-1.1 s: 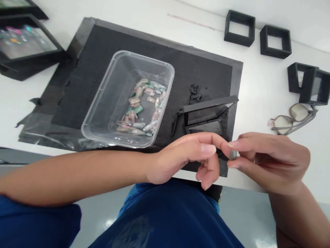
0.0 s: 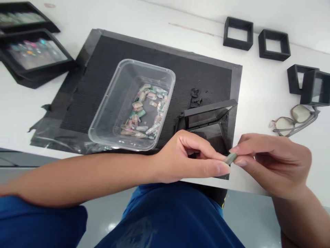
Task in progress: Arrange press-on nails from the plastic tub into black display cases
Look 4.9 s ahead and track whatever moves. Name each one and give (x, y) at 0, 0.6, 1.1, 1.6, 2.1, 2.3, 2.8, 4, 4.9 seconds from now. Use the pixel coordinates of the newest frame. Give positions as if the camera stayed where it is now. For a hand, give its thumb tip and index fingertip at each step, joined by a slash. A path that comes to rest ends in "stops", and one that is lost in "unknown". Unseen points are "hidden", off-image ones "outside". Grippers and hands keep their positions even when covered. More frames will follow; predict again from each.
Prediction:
green press-on nail: (230, 159) (231, 161) (229, 164) (227, 164) (230, 165) (229, 161) (230, 154) (203, 138) (196, 137)
left hand: (229, 176)/(220, 178) (236, 180)/(212, 172) (238, 180)/(215, 167) (242, 182)/(216, 165) (240, 194)/(221, 169) (241, 187)/(220, 167) (243, 185)/(222, 162) (222, 196)/(220, 186) (219, 196)/(212, 193)
right hand: (230, 159)/(228, 158) (225, 167)/(222, 158) (225, 167)/(223, 163) (226, 163)/(224, 165) (228, 162)/(228, 169) (227, 159)/(227, 163) (230, 160)/(231, 148) (210, 140)/(202, 137) (204, 140)/(198, 132)

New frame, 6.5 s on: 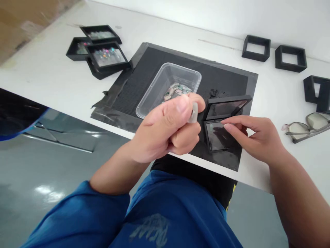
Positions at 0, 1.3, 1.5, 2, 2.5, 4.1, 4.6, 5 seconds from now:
clear plastic tub of nails: (169, 92) (169, 92) (169, 92) (169, 92) (169, 92) (169, 92) (164, 89) (156, 87)
pale jeweled press-on nail: (194, 113) (228, 131) (226, 128) (216, 126) stops
left hand: (209, 94)/(193, 122) (229, 120)/(214, 146) (224, 137)/(208, 162) (225, 147)/(201, 155) (228, 148)/(202, 154) unknown
right hand: (226, 126)/(221, 128) (228, 135)/(224, 131) (229, 132)/(225, 128) (221, 129)/(218, 127) (221, 131)/(219, 127) (225, 134)/(224, 126) stops

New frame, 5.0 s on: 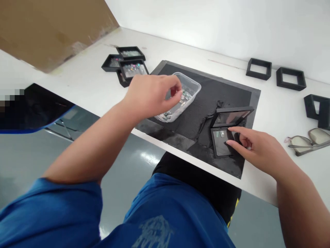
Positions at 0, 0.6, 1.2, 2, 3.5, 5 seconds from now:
green press-on nail: hidden (243, 126) (244, 133) (230, 133) (226, 133) (226, 133)
left hand: (181, 92)/(175, 95) (254, 121)/(233, 128) (253, 139)/(236, 137) (238, 179)/(216, 161) (176, 96)/(180, 94) (240, 135)/(239, 134)
right hand: (229, 141)/(228, 133) (232, 137)/(229, 132) (237, 145)/(238, 133) (233, 136)/(231, 134) (234, 137)/(234, 133) (234, 146)/(232, 139)

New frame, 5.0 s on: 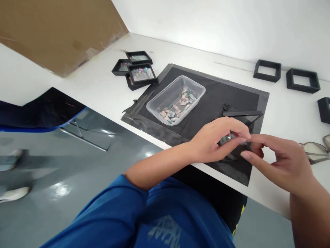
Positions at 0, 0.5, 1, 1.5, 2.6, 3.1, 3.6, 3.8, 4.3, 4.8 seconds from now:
clear plastic tub of nails: (176, 101) (176, 101) (176, 101) (176, 101) (176, 101) (176, 101) (178, 104) (186, 98) (183, 94) (183, 94)
left hand: (248, 142)/(248, 140) (240, 147)/(243, 149) (238, 147)/(243, 150) (238, 147)/(243, 155) (232, 146)/(231, 155) unknown
right hand: (242, 152)/(240, 145) (237, 151)/(244, 162) (237, 150)/(239, 155) (241, 153)/(239, 153) (237, 151)/(238, 152) (240, 149)/(237, 147) (241, 146)/(240, 143) stops

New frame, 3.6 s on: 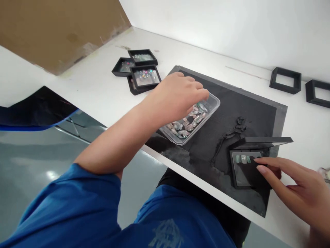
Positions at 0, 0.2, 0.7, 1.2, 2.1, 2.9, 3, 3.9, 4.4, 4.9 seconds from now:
clear plastic tub of nails: (188, 116) (197, 110) (190, 104) stops
dark green press-on nail: hidden hidden hidden hidden hidden hidden hidden hidden (290, 176) (264, 164)
left hand: (191, 102)/(202, 100) (189, 105)/(209, 88) (191, 105)/(210, 90) (192, 105)/(210, 95) (210, 100)/(216, 86) (220, 96)/(213, 84) (221, 89)/(213, 80) (235, 97)/(222, 96) (303, 202)/(294, 172) (295, 193)/(278, 142)
right hand: (259, 170)/(257, 165) (262, 171)/(258, 165) (261, 170)/(258, 164) (259, 172)/(256, 161) (257, 169)/(254, 159) (258, 169)/(254, 159) (258, 169)/(255, 159) (259, 165)/(253, 159) (277, 178)/(276, 178) (271, 182)/(281, 178)

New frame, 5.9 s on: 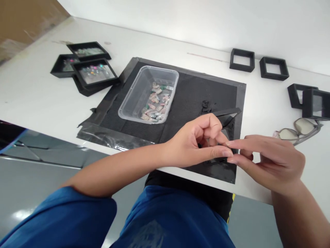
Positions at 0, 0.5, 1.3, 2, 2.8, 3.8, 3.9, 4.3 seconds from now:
dark green press-on nail: (228, 149) (232, 145) (220, 137) stops
left hand: (235, 155)/(210, 138) (234, 144)/(208, 144) (215, 185)/(206, 175) (212, 174)/(190, 166) (161, 92)/(161, 93) (160, 95)/(158, 92) (159, 95)/(160, 94) (159, 95)/(160, 97)
right hand: (227, 154)/(223, 153) (230, 146)/(226, 144) (223, 139)/(218, 136) (224, 138)/(222, 134) stops

